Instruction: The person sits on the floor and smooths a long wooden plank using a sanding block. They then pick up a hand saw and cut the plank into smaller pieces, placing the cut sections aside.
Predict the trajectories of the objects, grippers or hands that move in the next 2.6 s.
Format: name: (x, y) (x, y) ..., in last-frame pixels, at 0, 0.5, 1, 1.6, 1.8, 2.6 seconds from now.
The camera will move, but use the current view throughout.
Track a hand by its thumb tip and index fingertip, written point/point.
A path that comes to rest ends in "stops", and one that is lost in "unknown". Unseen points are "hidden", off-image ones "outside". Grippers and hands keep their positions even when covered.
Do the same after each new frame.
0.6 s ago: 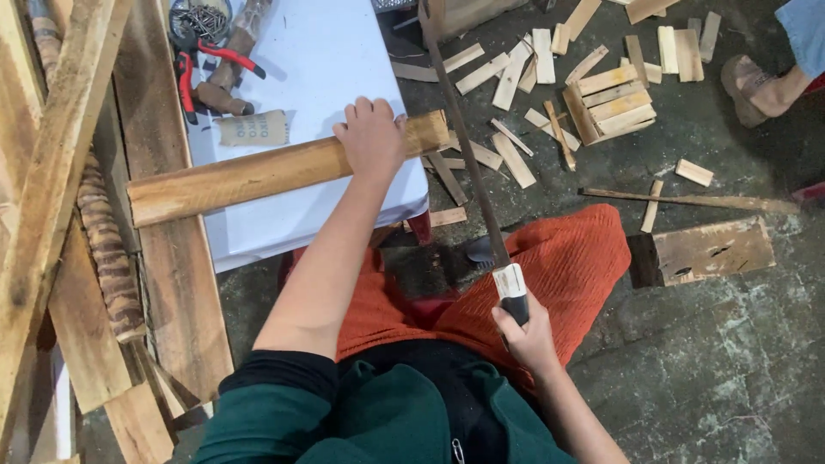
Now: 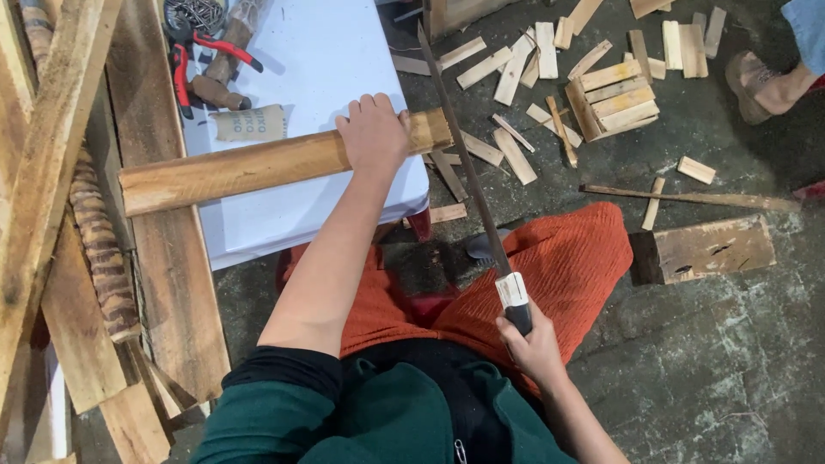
hand saw with black and white handle: (480, 200) (451, 124) (483, 204) (456, 144) (450, 145) (477, 217)
right hand: (496, 318)/(499, 322) (469, 242)/(473, 242) (501, 316)/(504, 299) (472, 260)/(480, 247) (460, 253)/(467, 245) (496, 331)/(501, 310)

